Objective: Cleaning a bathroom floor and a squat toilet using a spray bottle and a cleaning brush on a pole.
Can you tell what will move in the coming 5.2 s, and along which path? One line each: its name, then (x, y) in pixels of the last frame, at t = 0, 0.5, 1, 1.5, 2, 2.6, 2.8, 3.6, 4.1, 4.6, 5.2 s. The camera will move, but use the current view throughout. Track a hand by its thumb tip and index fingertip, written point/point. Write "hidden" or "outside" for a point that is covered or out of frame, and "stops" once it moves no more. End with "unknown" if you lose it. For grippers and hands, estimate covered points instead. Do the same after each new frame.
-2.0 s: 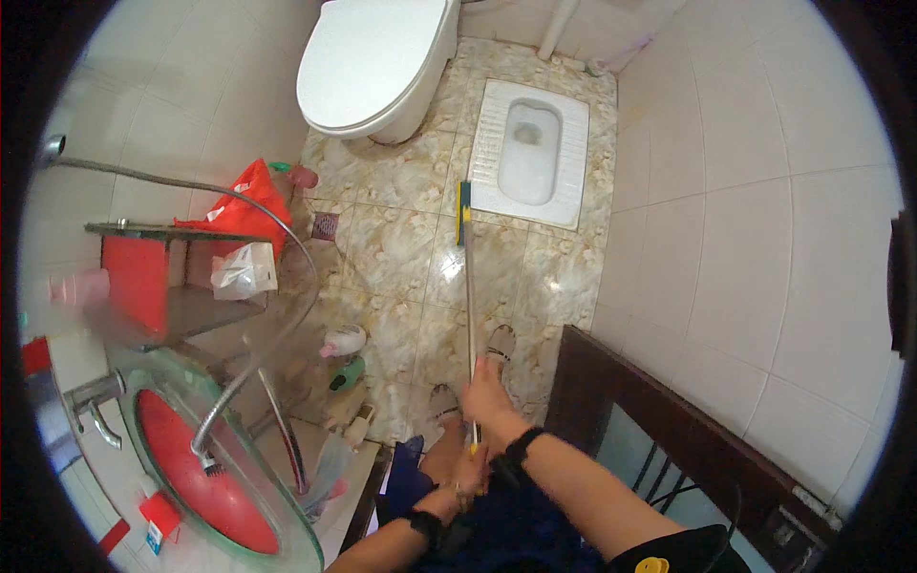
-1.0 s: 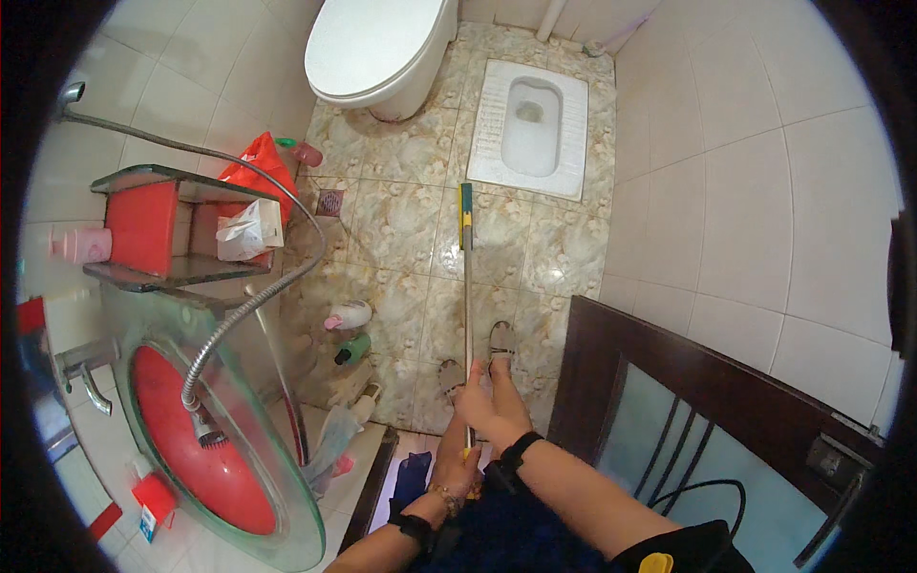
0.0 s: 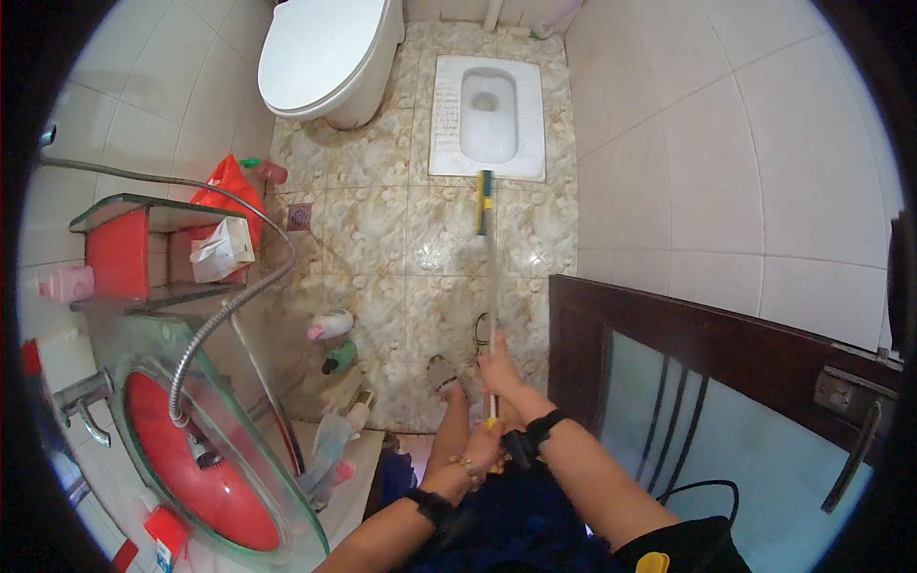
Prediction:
long-handled floor brush with green and yellow head: (491, 298) (464, 296) (552, 294) (589, 316) (590, 230) (580, 209) (579, 244) (589, 218) (591, 245) (592, 235) (578, 195)
left hand: (499, 416)/(496, 416) (486, 418)/(490, 432) (538, 412)/(539, 432) (583, 362)/(563, 355) (601, 291)/(577, 272) (583, 277)/(557, 254) (585, 320)/(561, 292) (593, 278)/(574, 261) (591, 305)/(569, 285) (594, 301)/(575, 274) (583, 263)/(562, 249)
right hand: (476, 364)/(498, 338) (474, 360)/(470, 342) (529, 354)/(554, 334) (605, 423)/(596, 411) (614, 355)/(612, 343) (603, 320)/(604, 314) (610, 366)/(610, 357) (604, 333)/(610, 319) (612, 359)/(614, 347) (610, 352)/(613, 341) (595, 307)/(607, 290)

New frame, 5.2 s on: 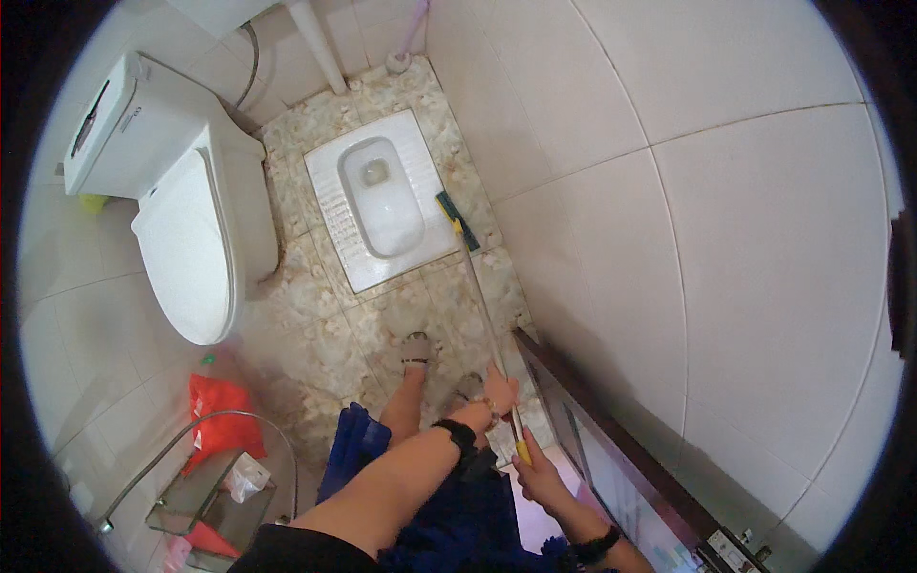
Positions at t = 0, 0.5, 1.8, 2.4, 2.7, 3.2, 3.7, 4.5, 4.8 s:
long-handled floor brush with green and yellow head: (486, 321) (484, 306) (487, 298) (483, 287) (459, 234) (436, 189) (432, 180) (452, 229) (453, 242)
left hand: (512, 381)/(491, 368) (507, 368)/(486, 355) (515, 360)/(491, 347) (502, 360)/(484, 345) (482, 305)/(463, 291) (462, 254)/(446, 247) (459, 249)/(443, 235) (456, 291)/(441, 278) (481, 312)/(465, 299)
right hand: (515, 462)/(528, 430) (514, 440)/(521, 418) (519, 434)/(523, 420) (513, 435)/(516, 421) (493, 373)/(498, 356) (462, 314)/(472, 298) (465, 297)/(473, 286) (472, 350)/(477, 335) (488, 375)/(496, 357)

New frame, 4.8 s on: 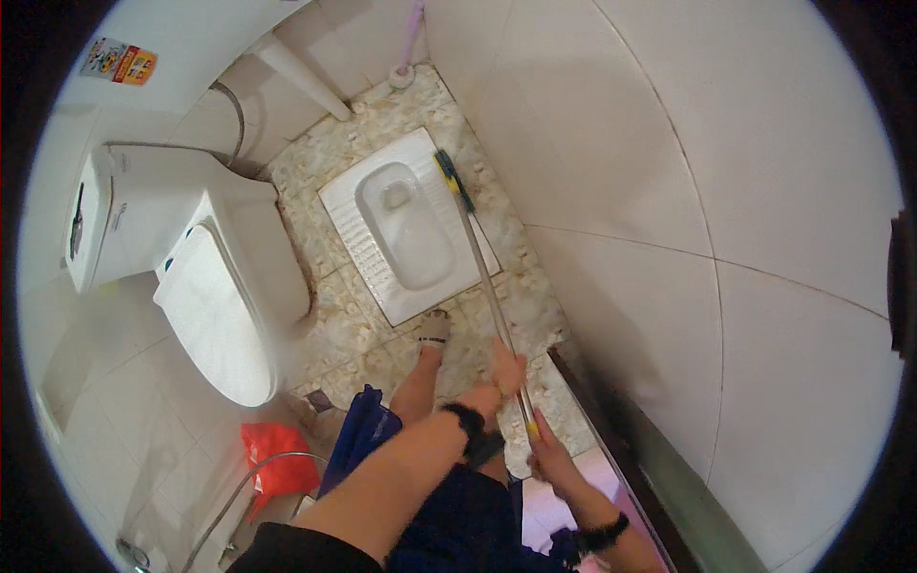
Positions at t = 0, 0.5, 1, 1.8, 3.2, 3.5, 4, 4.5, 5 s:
long-handled floor brush with green and yellow head: (490, 294) (466, 253) (456, 234) (425, 249) (455, 238) (377, 271) (399, 331) (421, 340) (450, 361)
left hand: (523, 358)/(506, 345) (496, 314)/(475, 303) (497, 294)/(473, 281) (466, 316)/(458, 308) (499, 290)/(478, 274) (427, 311)/(406, 307) (457, 375)/(443, 370) (484, 394)/(469, 381) (497, 405)/(478, 397)
right hand: (533, 436)/(540, 412) (509, 399)/(515, 371) (508, 375)/(518, 346) (482, 386)/(487, 357) (501, 370)/(511, 344) (456, 380)/(454, 354) (493, 445)/(492, 420) (508, 462)/(510, 436) (526, 482)/(526, 461)

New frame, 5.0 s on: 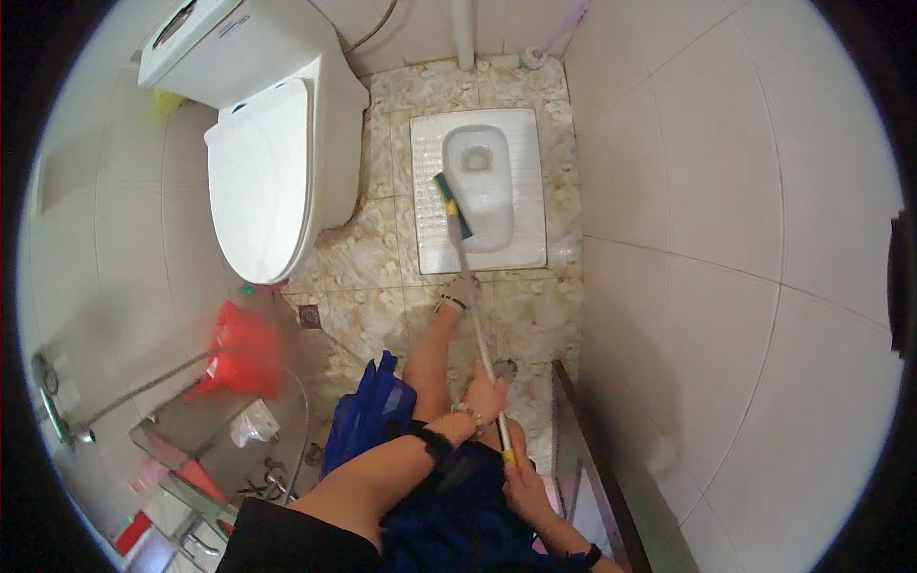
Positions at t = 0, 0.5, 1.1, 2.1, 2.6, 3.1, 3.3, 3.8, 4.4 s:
long-handled floor brush with green and yellow head: (476, 315) (423, 275) (439, 264) (449, 310) (453, 364) (460, 397) (450, 407) (471, 405) (550, 418)
left hand: (502, 379)/(483, 365) (475, 341)/(457, 330) (475, 325)/(457, 311) (481, 381)/(471, 367) (483, 424)/(469, 403) (491, 446)/(477, 433) (487, 451)/(472, 440) (499, 456)/(486, 444) (546, 460)/(535, 446)
right hand: (507, 466)/(512, 444) (488, 420)/(495, 395) (481, 404)/(488, 381) (479, 457)/(489, 433) (493, 492)/(500, 470) (496, 522)/(503, 503) (492, 525)/(498, 505) (501, 518)/(509, 498) (529, 521)/(541, 504)

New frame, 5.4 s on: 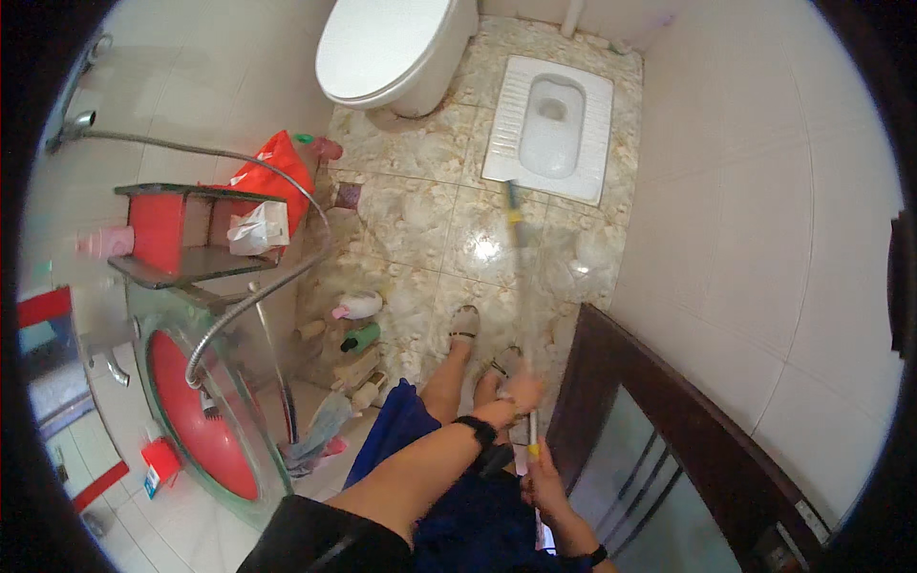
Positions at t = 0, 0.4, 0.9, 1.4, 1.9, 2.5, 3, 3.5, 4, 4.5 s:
long-handled floor brush with green and yellow head: (524, 312) (404, 275) (379, 256) (457, 215) (377, 280) (373, 305) (357, 257) (361, 253) (353, 265) (357, 272)
left hand: (533, 382)/(522, 370) (442, 314)/(431, 312) (426, 293)/(415, 294) (497, 267)/(479, 260) (433, 313)/(422, 312) (419, 335)/(410, 332) (401, 286)/(392, 287) (411, 286)/(396, 284) (389, 294)/(380, 295) (395, 305)/(383, 301)
right hand: (525, 458)/(536, 437) (463, 374)/(465, 350) (449, 348)/(451, 329) (499, 325)/(506, 306) (461, 346)/(462, 321) (444, 346)/(437, 321) (446, 335)/(444, 319) (436, 330)/(435, 315) (415, 350)/(415, 329) (423, 340)/(422, 318)

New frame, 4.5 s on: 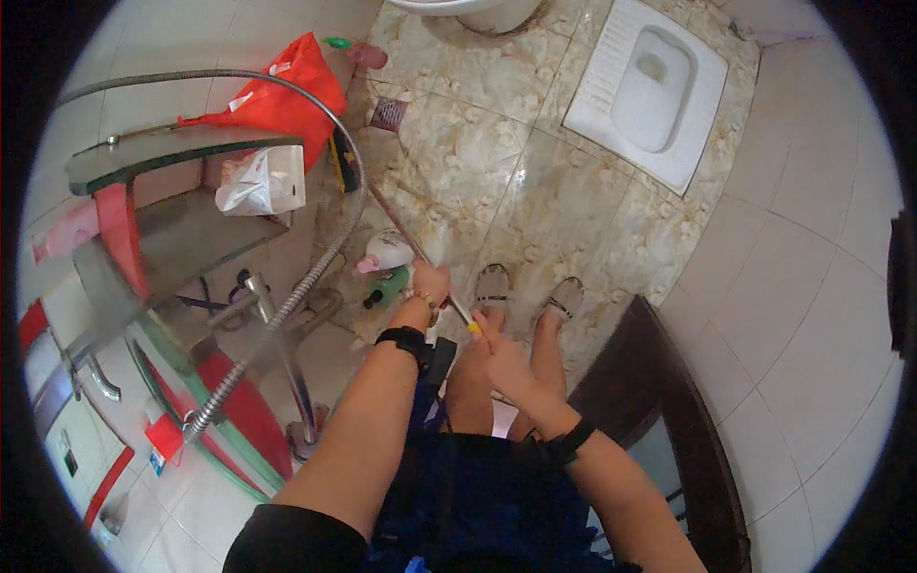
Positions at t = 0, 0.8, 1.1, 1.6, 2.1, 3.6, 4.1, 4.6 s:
long-handled floor brush with green and yellow head: (400, 229) (385, 264) (397, 251) (396, 197) (410, 181) outside hidden hidden
left hand: (440, 269)/(425, 260) (420, 308)/(407, 300) (437, 278)/(435, 277) (451, 218)/(466, 223) (493, 221)/(505, 230) outside outside unknown
right hand: (478, 340)/(480, 312) (447, 381)/(451, 352) (483, 362)/(485, 327) (506, 292)/(509, 254) (526, 288)/(550, 282) outside unknown

